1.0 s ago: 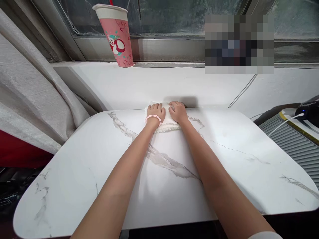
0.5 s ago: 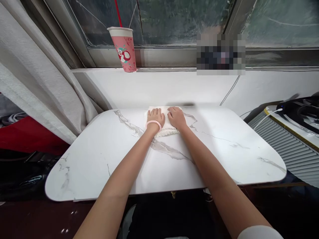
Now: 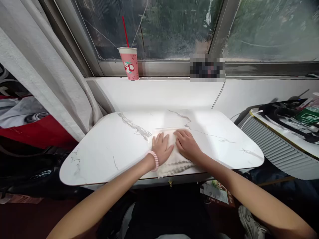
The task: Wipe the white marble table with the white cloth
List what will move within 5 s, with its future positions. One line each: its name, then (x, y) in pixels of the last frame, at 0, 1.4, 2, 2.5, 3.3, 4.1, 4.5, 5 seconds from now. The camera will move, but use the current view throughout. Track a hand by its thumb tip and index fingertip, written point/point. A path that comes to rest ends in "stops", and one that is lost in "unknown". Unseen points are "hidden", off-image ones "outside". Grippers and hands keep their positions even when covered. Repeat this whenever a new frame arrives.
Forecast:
white cloth: (172, 152) (176, 117) (177, 120) (188, 147) (205, 154) (189, 121) (187, 118) (187, 117)
left hand: (173, 144)/(168, 134) (176, 111)/(174, 107) (178, 115)/(174, 111) (191, 140)/(183, 130) (209, 148)/(201, 136) (191, 116)/(187, 111) (189, 112)/(187, 107) (188, 112)/(186, 107)
right hand: (177, 138)/(172, 135) (180, 109)/(177, 108) (181, 112)/(178, 111) (192, 134)/(187, 130) (205, 137)/(200, 135) (191, 112)/(188, 111) (190, 108)/(187, 108) (190, 108)/(188, 107)

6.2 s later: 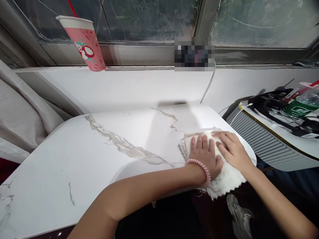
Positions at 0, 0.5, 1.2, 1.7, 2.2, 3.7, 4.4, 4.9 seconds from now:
white cloth: (214, 162) (193, 127) (174, 116) (173, 122) (181, 161) (147, 120) (143, 121) (133, 160)
left hand: (220, 155)/(211, 139) (197, 122)/(193, 115) (176, 110)/(175, 104) (177, 117)/(175, 110) (187, 155)/(183, 139) (146, 114)/(149, 110) (142, 115)/(145, 110) (130, 154)/(135, 142)
right hand: (218, 142)/(210, 136) (197, 116)/(193, 114) (179, 105)/(177, 104) (181, 112)/(177, 109) (188, 144)/(183, 138) (151, 112)/(150, 110) (147, 112)/(145, 111) (138, 150)/(134, 141)

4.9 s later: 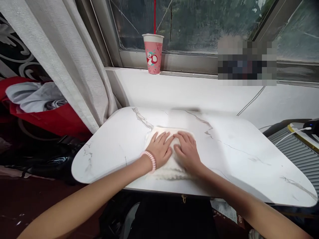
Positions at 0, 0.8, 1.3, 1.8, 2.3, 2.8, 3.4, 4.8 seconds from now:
white cloth: (171, 153) (151, 132) (152, 117) (146, 114) (134, 138) (101, 170) (124, 125) (123, 127)
left hand: (170, 147)/(173, 137) (152, 123)/(156, 118) (152, 110)/(155, 107) (146, 108)/(149, 105) (133, 131)/(137, 124) (101, 157)/(108, 145) (126, 119)/(129, 114) (124, 122)/(128, 117)
right hand: (178, 144)/(173, 136) (155, 125)/(157, 118) (154, 111)/(155, 109) (149, 109)/(150, 108) (136, 132)/(138, 125) (101, 160)/(106, 143) (126, 119)/(128, 114) (124, 123)/(128, 117)

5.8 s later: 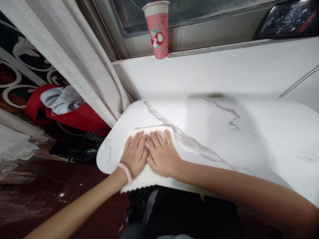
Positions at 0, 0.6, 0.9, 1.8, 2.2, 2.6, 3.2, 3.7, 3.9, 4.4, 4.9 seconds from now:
white cloth: (149, 157) (165, 109) (171, 107) (184, 128) (187, 155) (204, 168) (197, 120) (201, 108) (203, 109) (219, 116) (242, 166)
left hand: (145, 147)/(148, 135) (164, 102)/(165, 99) (169, 100)/(171, 97) (182, 120)/(183, 113) (186, 144)/(185, 132) (202, 156)/(199, 140) (198, 112)/(197, 105) (200, 100)/(199, 95) (203, 101)/(202, 96) (219, 109)/(216, 103) (245, 155)/(235, 137)
right hand: (147, 153)/(146, 138) (167, 103)/(165, 99) (173, 101)/(171, 97) (186, 123)/(184, 115) (191, 150)/(187, 135) (208, 164)/(200, 145) (202, 115)/(198, 108) (204, 101)/(200, 97) (208, 102)/(203, 97) (224, 112)/(217, 105) (251, 162)/(238, 142)

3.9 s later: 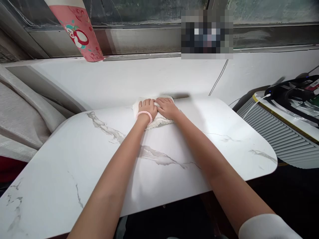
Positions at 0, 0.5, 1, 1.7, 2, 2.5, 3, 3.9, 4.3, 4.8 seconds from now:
white cloth: (157, 113) (170, 118) (187, 162) (196, 142) (185, 125) (178, 112) (175, 109) (173, 167) (160, 176) (148, 135)
left hand: (155, 105)/(155, 101) (168, 112)/(166, 106) (188, 152)/(182, 136) (198, 133)/(191, 122) (184, 117)/(181, 110) (176, 104)/(175, 101) (173, 102)/(172, 99) (174, 158)/(173, 142) (158, 165)/(160, 148) (146, 127)/(148, 119)
right hand: (158, 107)/(155, 102) (172, 114)/(167, 108) (191, 157)/(181, 141) (201, 136)/(192, 126) (187, 118)/(181, 113) (179, 105)/(175, 100) (176, 102)/(172, 98) (177, 159)/(170, 143) (162, 167)/(155, 149) (150, 127)/(146, 120)

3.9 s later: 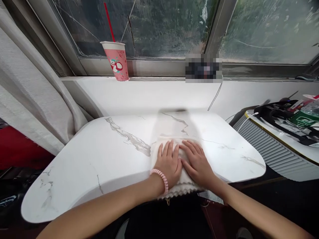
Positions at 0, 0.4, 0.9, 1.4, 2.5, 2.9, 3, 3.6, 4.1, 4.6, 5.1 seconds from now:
white cloth: (178, 166) (168, 172) (157, 139) (153, 124) (148, 126) (147, 148) (146, 155) (135, 178) (129, 139) (128, 126) (125, 123)
left hand: (179, 158)/(178, 145) (166, 163)/(167, 149) (155, 132)/(157, 126) (153, 118)/(155, 115) (147, 122)/(148, 118) (145, 141)/(146, 134) (144, 150)/(145, 141) (133, 169)/(135, 156) (127, 134)/(131, 128) (128, 121)/(130, 117) (124, 117)/(127, 114)
right hand: (182, 158)/(177, 145) (169, 164)/(164, 150) (160, 132)/(156, 127) (155, 119)/(153, 116) (151, 122)/(148, 118) (149, 141)/(147, 134) (148, 150)/(145, 141) (136, 170)/(134, 156) (130, 134)/(130, 129) (129, 121)/(129, 118) (125, 117)/(126, 114)

